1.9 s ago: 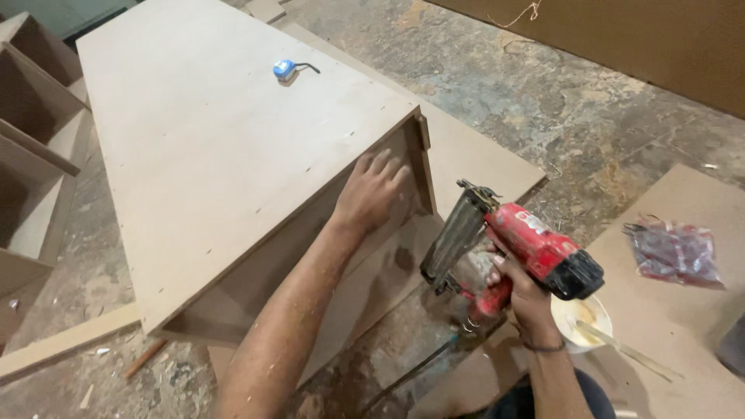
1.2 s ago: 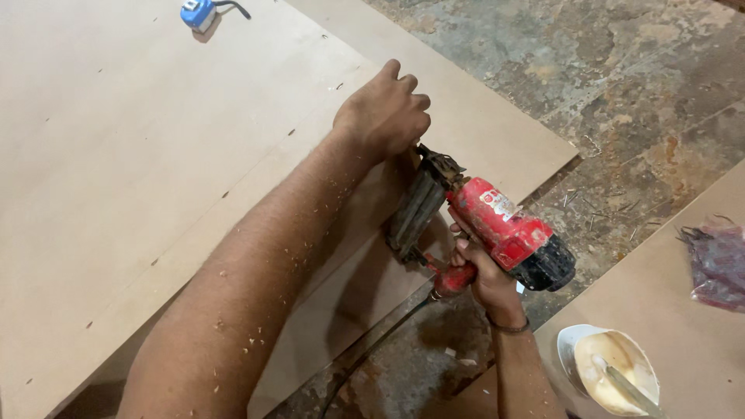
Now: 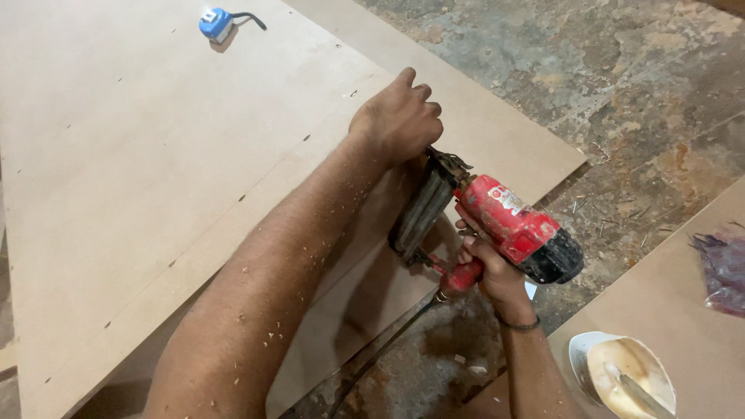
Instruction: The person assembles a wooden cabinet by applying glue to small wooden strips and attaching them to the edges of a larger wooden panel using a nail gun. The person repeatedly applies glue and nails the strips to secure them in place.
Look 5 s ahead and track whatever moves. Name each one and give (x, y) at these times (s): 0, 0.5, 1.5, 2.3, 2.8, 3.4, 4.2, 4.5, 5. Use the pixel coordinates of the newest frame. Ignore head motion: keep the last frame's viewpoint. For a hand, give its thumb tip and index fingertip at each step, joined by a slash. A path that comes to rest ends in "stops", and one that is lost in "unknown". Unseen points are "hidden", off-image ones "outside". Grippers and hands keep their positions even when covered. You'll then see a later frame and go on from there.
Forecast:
red pneumatic nail gun: (484, 223) (488, 218) (490, 222) (500, 215) (497, 217) (507, 211) (502, 211) stops
left hand: (415, 142)/(403, 135) (418, 134)/(408, 133) (417, 73)/(427, 56) (416, 68)/(422, 57) (416, 67)/(423, 57) (416, 71)/(421, 51) (415, 71)/(423, 54) (413, 79)/(425, 57) (411, 73)/(418, 53)
right hand: (468, 243)/(463, 212) (471, 239)/(463, 223) (469, 237)/(462, 226) (479, 232)/(474, 212) (477, 231)/(472, 214) (487, 229)/(479, 213) (481, 226)/(475, 212) (477, 225)/(472, 225) (479, 225)/(475, 214)

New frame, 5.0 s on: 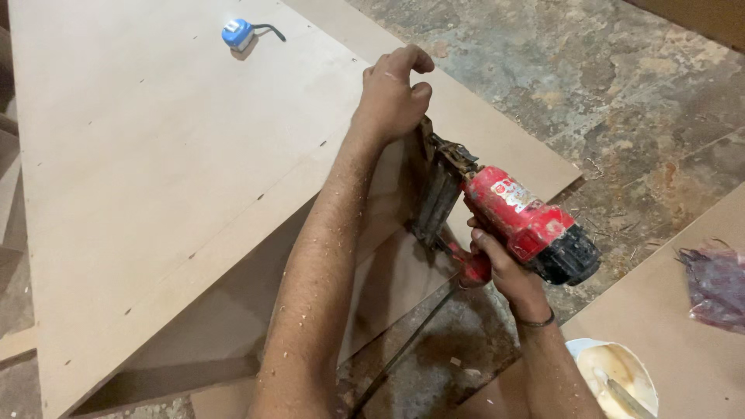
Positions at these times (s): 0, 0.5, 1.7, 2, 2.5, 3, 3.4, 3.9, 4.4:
red pneumatic nail gun: (497, 218) (498, 220) (502, 211) (494, 205) (505, 311) (519, 263) (505, 207) stops
left hand: (418, 87)/(425, 68) (420, 86)/(428, 69) (420, 87)/(430, 64) (416, 85)/(423, 62) (406, 79)/(408, 54) (342, 157)/(348, 102) stops
right hand: (477, 234)/(474, 222) (476, 233)/(471, 221) (478, 229)/(474, 209) (473, 228)/(470, 223) (495, 314)/(494, 299) (505, 278)/(501, 274) (486, 226)/(486, 208) (489, 230)/(487, 215) (481, 224)/(479, 206)

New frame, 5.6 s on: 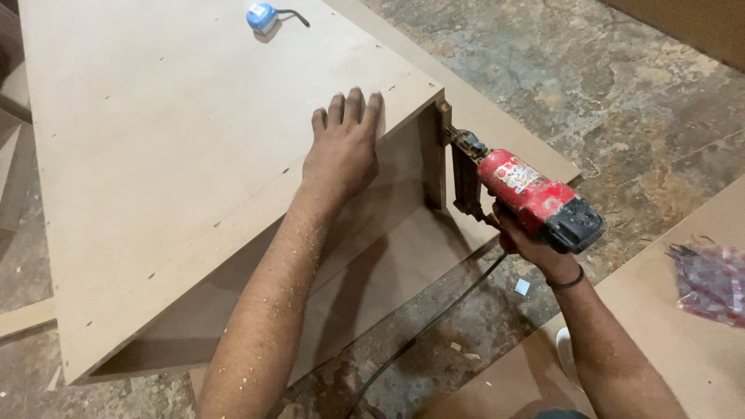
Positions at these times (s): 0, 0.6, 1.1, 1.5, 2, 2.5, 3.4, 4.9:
red pneumatic nail gun: (514, 197) (512, 198) (505, 191) (511, 306) (474, 317) (433, 330) (415, 361) (415, 361)
left hand: (357, 145)/(371, 93) (353, 149)/(371, 93) (357, 143)/(370, 92) (360, 129)/(367, 84) (419, 399)/(400, 363) (323, 398)/(318, 394) (408, 132)/(419, 121) (414, 136)/(408, 127)
right hand: (498, 219)/(498, 203) (495, 217)/(495, 197) (489, 212)/(488, 205) (493, 301)/(492, 285) (475, 290)/(470, 278) (424, 329)/(416, 338) (410, 293)/(415, 279) (408, 299)/(414, 284)

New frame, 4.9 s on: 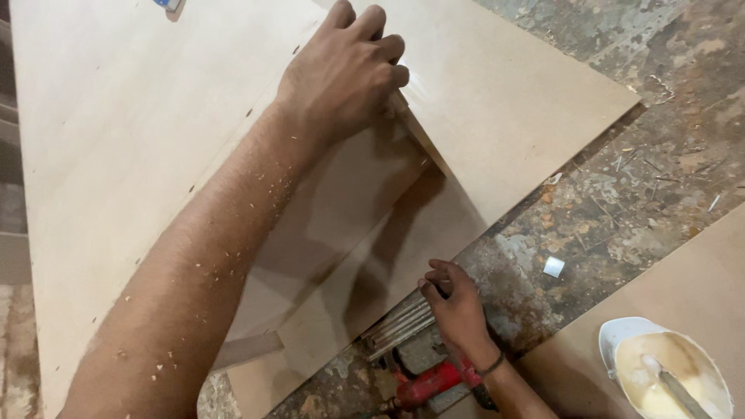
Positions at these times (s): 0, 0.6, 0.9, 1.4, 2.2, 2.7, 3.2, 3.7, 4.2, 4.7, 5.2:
red pneumatic nail gun: (433, 355) (443, 348) (446, 348) (472, 324) (491, 204) (493, 201) (489, 202) (490, 200) (486, 195) (496, 188) (510, 255)
left hand: (389, 96)/(381, 85) (388, 90)/(380, 85) (396, 93)/(384, 82) (407, 93)/(395, 80) (411, 66)/(401, 60) (409, 63)/(401, 58) (407, 64)/(399, 58) (404, 62)/(400, 58) (409, 63)/(407, 62) (405, 61)/(410, 59) (406, 67)/(400, 64)
right hand: (423, 282)/(431, 263) (413, 376)/(422, 363) (445, 346)/(451, 343) (473, 304)/(470, 310) (480, 217)/(470, 202) (484, 220)/(477, 206) (482, 219)/(472, 202) (483, 216)/(476, 207) (468, 207)/(465, 190) (472, 197)/(470, 195) (494, 260)/(491, 261)

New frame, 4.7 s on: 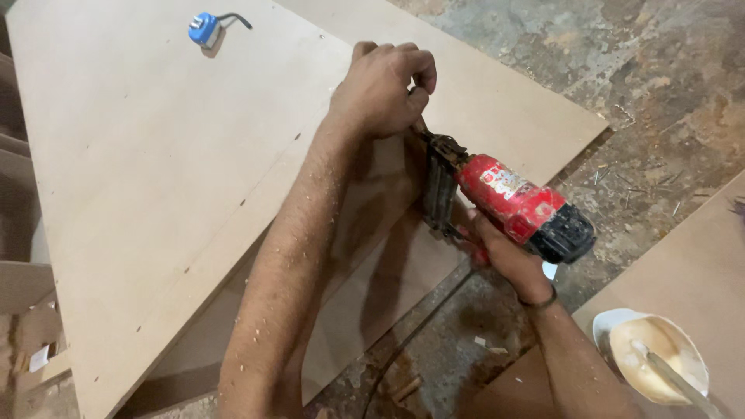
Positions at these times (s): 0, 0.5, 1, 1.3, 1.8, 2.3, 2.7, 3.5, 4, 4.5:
red pneumatic nail gun: (496, 201) (511, 263) (509, 264) (506, 267) (488, 278) (479, 281) (451, 328) (444, 358) stops
long glue applicator stick: (687, 389) (687, 389) (687, 389) (687, 389) (687, 389) (687, 389) (687, 389) (687, 389) (687, 389) (715, 360)
left hand: (414, 92)/(419, 91) (414, 97)/(408, 95) (401, 115)/(394, 108) (402, 115)/(393, 109) (406, 109)/(401, 103) (450, 293)/(432, 265) outside outside/(489, 406) outside outside/(451, 416)
right hand: (471, 211)/(467, 210) (492, 268)/(489, 270) (492, 264)/(493, 254) (490, 265)/(490, 254) (480, 270)/(478, 255) (470, 266)/(465, 258) (458, 294)/(457, 298) (653, 379)/(649, 350) (597, 387)/(592, 365) (703, 333)/(710, 327)

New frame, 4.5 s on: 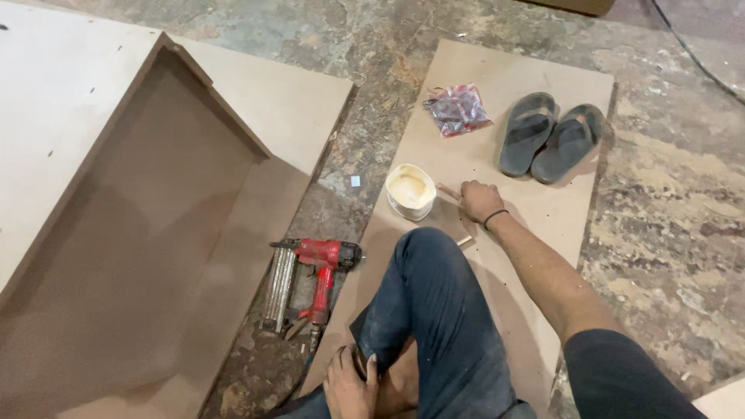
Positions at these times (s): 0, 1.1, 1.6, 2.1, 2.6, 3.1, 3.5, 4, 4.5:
long glue applicator stick: (459, 197) (433, 161) stops
small wooden strip: (454, 227) hidden (478, 206) (358, 292) (360, 310) (343, 318) (348, 328) stops
left hand: (373, 356)/(349, 343) (396, 346)/(371, 332) (381, 329)/(363, 316) (338, 309)/(330, 291) (347, 327)/(332, 313) (325, 323)/(322, 317) (327, 316)/(323, 313) (334, 321)/(327, 319) (332, 330)/(330, 324)
right hand: (463, 200)/(465, 196) (460, 235)/(456, 220) (467, 205)/(471, 194) (363, 310)/(357, 282) (370, 314)/(361, 295) (277, 159)/(281, 141) (231, 81)/(239, 76) (230, 82)/(239, 79) (377, 153)/(377, 141)

